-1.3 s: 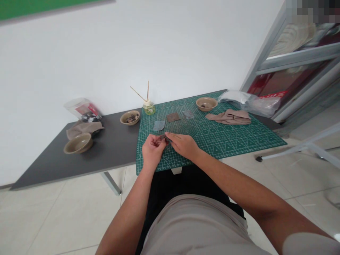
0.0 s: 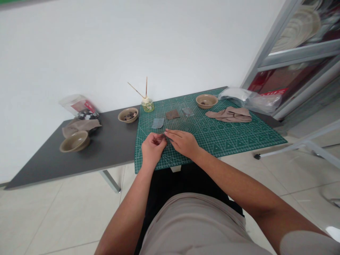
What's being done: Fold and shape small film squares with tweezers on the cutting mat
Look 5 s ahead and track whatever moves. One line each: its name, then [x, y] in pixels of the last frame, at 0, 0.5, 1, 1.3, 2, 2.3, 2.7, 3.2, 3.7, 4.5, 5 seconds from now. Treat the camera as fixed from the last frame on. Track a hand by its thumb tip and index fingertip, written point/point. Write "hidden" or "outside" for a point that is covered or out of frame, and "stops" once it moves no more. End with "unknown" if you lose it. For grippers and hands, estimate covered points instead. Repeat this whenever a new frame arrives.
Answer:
gray sandpaper square: [167, 135] [174, 130] [169, 138] [169, 141] [168, 140] [167, 141] [167, 141] [167, 141] [166, 141] [169, 141] [169, 140]
small dark workpiece: [163, 136] [160, 133] [162, 133] [167, 136] [172, 138] [171, 138] [170, 137] [169, 137] [169, 137] [174, 135] [176, 134]
left hand: [165, 139]/[162, 139] [162, 134]/[158, 132] [163, 135]/[160, 133] [167, 137]/[165, 136] [169, 142]/[170, 137] [170, 143]/[170, 137] stops
right hand: [171, 139]/[162, 135] [172, 130]/[172, 119] [169, 139]/[164, 129] [169, 139]/[165, 134] [172, 141]/[171, 141] [170, 142]/[169, 142] [171, 141]/[169, 141] [170, 139]/[169, 141] [170, 140]/[169, 141] [173, 139]/[174, 139] [174, 138]/[176, 138]

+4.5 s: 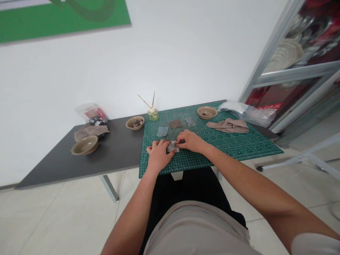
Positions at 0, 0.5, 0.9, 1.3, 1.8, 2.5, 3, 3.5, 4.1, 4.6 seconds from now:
small dark workpiece: [178, 142] [179, 142] [176, 145] [174, 143] [174, 143] [173, 145] [171, 144] [171, 145] [173, 143] [175, 143]
right hand: [177, 146]/[178, 146] [178, 145]/[179, 145] [175, 149]/[176, 148] [174, 147]/[175, 148] [173, 145]/[173, 146] [172, 148]/[172, 149] [171, 148]/[171, 149] [172, 148]/[172, 149] [172, 146]/[174, 147] [173, 146]/[175, 147]

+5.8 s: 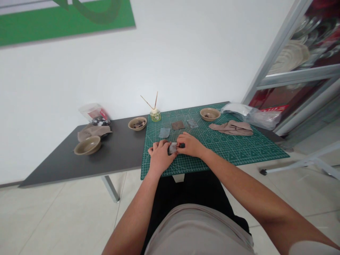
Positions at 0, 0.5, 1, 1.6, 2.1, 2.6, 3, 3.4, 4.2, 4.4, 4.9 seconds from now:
gray sandpaper square: [173, 148] [173, 148] [175, 148] [177, 148] [157, 134] [152, 144] [154, 147] [152, 135] hidden hidden hidden
small dark workpiece: [178, 145] [179, 144] [181, 141] [182, 138] [182, 138] [181, 139] [181, 139] [181, 139] hidden hidden hidden
left hand: [177, 152]/[172, 144] [177, 152]/[172, 145] [178, 152]/[173, 142] [178, 155]/[175, 141] [159, 138]/[157, 137] [151, 146]/[153, 144] [155, 153]/[155, 146] [153, 138]/[155, 131] [169, 134]/[167, 127] [166, 134]/[163, 126] [165, 134]/[164, 127]
right hand: [177, 148]/[180, 149] [177, 148]/[180, 148] [179, 143]/[179, 144] [180, 140]/[180, 140] [180, 141]/[180, 139] [179, 142]/[178, 140] [180, 142]/[178, 140] [180, 142]/[178, 140] [174, 131]/[176, 124] [174, 130]/[177, 125] [189, 126]/[189, 121]

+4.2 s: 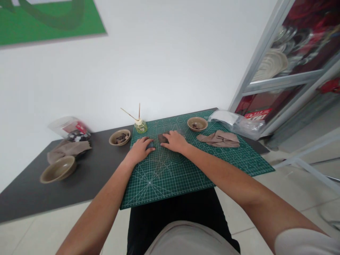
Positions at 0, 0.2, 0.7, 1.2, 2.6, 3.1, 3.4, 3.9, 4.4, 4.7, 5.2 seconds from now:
small dark workpiece: hidden hidden hidden [153, 152] [146, 148] [144, 151] [143, 151] [145, 149] [149, 149] stops
flat wooden brush: [139, 112] [139, 112] [139, 112] [139, 112] [139, 110] [141, 106] [144, 106] [168, 130] [170, 137] stops
left hand: [155, 148]/[154, 140] [152, 148]/[149, 139] [150, 148]/[150, 140] [156, 155]/[158, 153] [149, 150]/[149, 147] [145, 149]/[146, 147] [145, 148]/[143, 149] [147, 149]/[144, 148] [151, 151]/[148, 147] [154, 153]/[150, 149] [154, 154]/[150, 150]
right hand: [161, 144]/[163, 136] [161, 143]/[164, 137] [176, 138]/[176, 132] [154, 153]/[153, 139] [135, 113]/[137, 117] [137, 106]/[139, 110] [139, 105]/[141, 108] [165, 128]/[167, 130] [167, 134]/[169, 136] stops

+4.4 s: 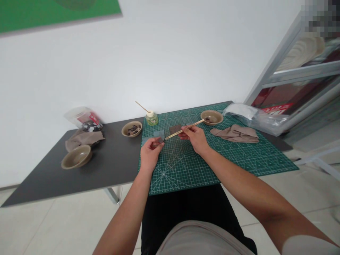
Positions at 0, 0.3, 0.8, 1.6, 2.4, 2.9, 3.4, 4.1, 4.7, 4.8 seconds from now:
flat wooden brush: [184, 130] [184, 130] [184, 130] [181, 132] [180, 114] [156, 103] [155, 101] [148, 104] stops
left hand: [164, 144]/[160, 140] [166, 146]/[163, 141] [167, 146]/[162, 142] [168, 147]/[165, 143] [166, 148]/[164, 145] stops
right hand: [182, 127]/[182, 129] [183, 126]/[183, 129] [182, 126]/[183, 130] [179, 129]/[181, 132] [179, 110]/[180, 114] [152, 104]/[153, 106] [150, 102]/[152, 104] [147, 109]/[149, 110] [161, 147]/[163, 142] [163, 148]/[165, 145]

